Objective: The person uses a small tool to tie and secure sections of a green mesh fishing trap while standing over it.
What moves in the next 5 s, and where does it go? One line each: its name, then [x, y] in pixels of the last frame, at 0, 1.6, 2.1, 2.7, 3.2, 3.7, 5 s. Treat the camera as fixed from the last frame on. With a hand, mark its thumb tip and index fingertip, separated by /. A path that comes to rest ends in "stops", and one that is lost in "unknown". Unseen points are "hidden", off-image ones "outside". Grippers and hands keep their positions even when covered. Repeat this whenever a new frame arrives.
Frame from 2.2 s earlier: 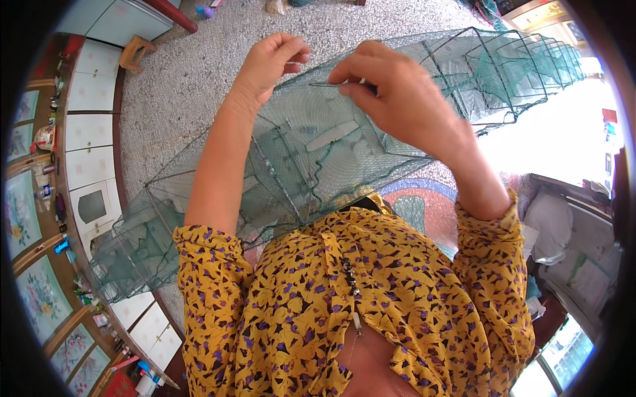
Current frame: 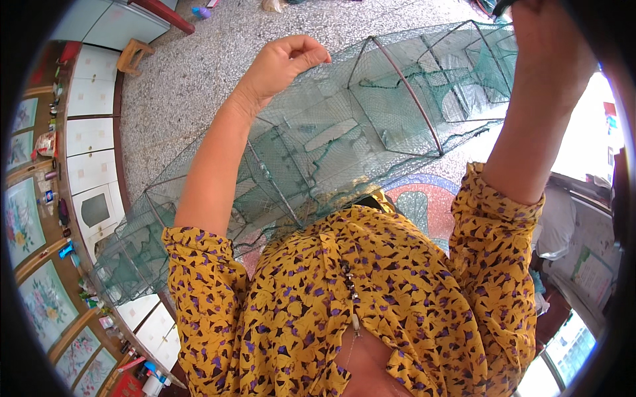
dark green netting needle: [502, 7] [315, 37] hidden hidden [333, 58] hidden hidden
left hand: [324, 55]/[328, 59] [299, 32]/[307, 37] [329, 53]/[333, 57] [309, 28]/[314, 36] [321, 39]/[325, 46] [308, 23]/[312, 33] [322, 29]/[327, 37]

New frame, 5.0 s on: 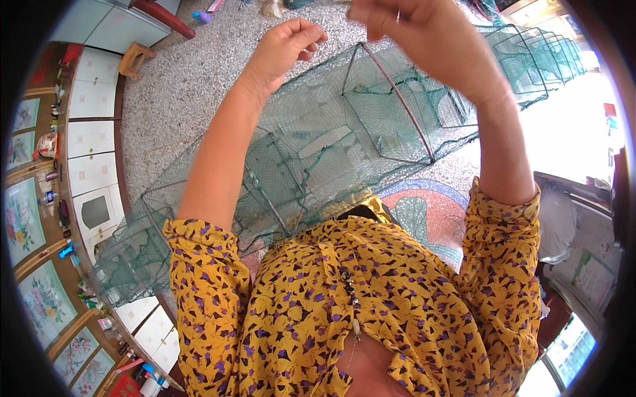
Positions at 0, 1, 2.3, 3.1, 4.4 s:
dark green netting needle: hidden [344, 60] hidden hidden [368, 76]
left hand: [320, 31]/[325, 38] [332, 40]/[335, 47] [351, 48]/[356, 47] [327, 27]/[332, 33] [325, 29]/[330, 35]
right hand: [365, 9]/[369, 16] [353, 64]/[362, 65] unknown

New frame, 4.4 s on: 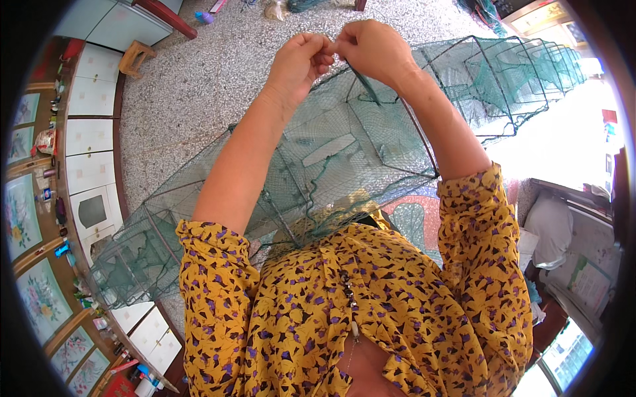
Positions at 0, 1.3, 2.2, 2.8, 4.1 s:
dark green netting needle: [364, 83] hidden [367, 83] [452, 28] [405, 122]
left hand: [324, 38]/[328, 44] [343, 36]/[346, 42] [337, 31]/[345, 36] [366, 54]/[373, 55] [351, 38]/[354, 43]
right hand: [335, 42]/[343, 41] [375, 77]/[384, 81] [351, 45]/[359, 46] outside [379, 73]/[385, 74]

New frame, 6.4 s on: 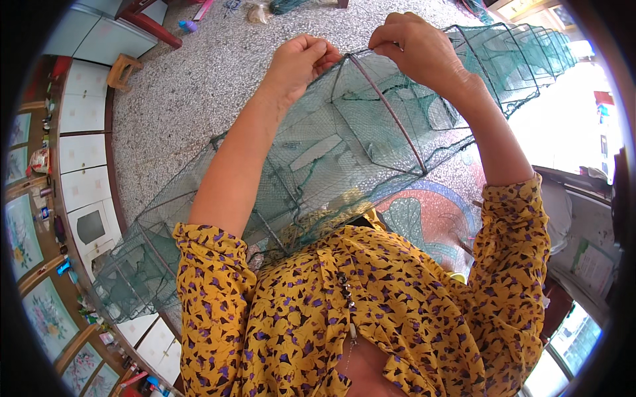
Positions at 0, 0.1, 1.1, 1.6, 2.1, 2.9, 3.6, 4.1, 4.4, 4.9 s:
dark green netting needle: hidden hidden hidden hidden hidden [414, 143] [323, 191] [318, 107] [315, 47] [277, 109]
left hand: [325, 41]/[331, 45] [328, 42]/[334, 46] [337, 46]/[342, 45] [354, 53]/[366, 47] [305, 33]/[315, 31] [303, 165]/[300, 156] [286, 144]/[285, 138] [298, 138]/[300, 129] [298, 140]/[296, 130] [301, 139]/[294, 131]
right hand: [381, 43]/[379, 44] [379, 45]/[376, 44] outside/[260, 8] unknown

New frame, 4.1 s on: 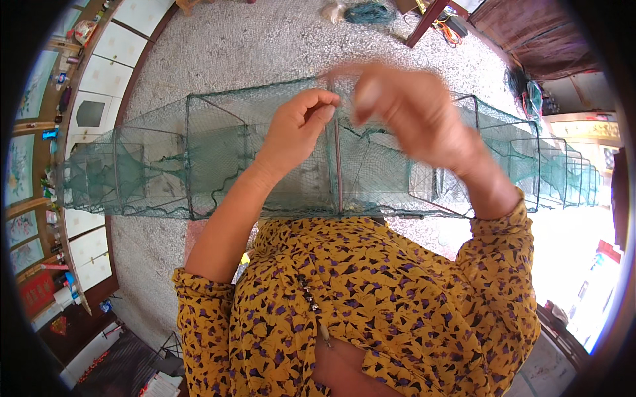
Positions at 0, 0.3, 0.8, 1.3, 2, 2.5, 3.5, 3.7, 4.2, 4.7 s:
dark green netting needle: [363, 94] [384, 49] [327, 80] [350, 67] [492, 18] [375, 60] hidden hidden outside hidden
left hand: [331, 112]/[337, 107] [329, 115]/[333, 105] [333, 115]/[331, 105] [332, 107]/[320, 89] [327, 105]/[327, 69] [325, 104]/[310, 87] [330, 101]/[312, 88] [331, 100]/[308, 85] [327, 102]/[311, 68] [324, 102]/[309, 92]
right hand: [353, 111]/[347, 102] [366, 57]/[365, 53] [316, 84]/[313, 77] [242, 76]/[247, 76] unknown

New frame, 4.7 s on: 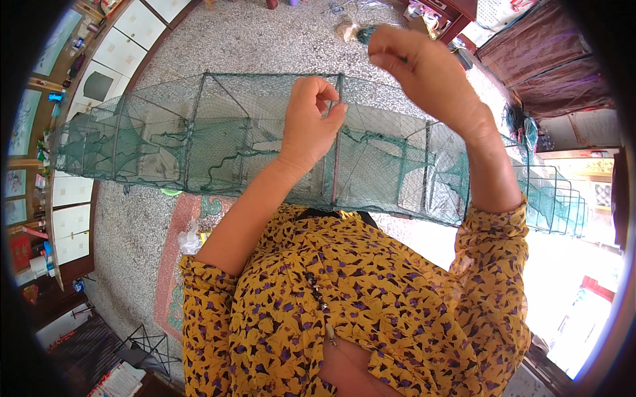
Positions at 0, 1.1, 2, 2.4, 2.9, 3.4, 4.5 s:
dark green netting needle: hidden hidden [426, 19] [400, 83] [359, 84] hidden [400, 89]
left hand: [344, 108]/[332, 95] [345, 109]/[332, 99] [348, 106]/[346, 84] [344, 116]/[334, 104] [344, 109]/[331, 103] [350, 109]/[335, 95] [343, 122]/[334, 111]
right hand: [381, 54]/[381, 52] [325, 88]/[328, 80] outside [380, 78]/[380, 78] [344, 88]/[346, 79] [289, 81]/[295, 73] [378, 80]/[376, 79]

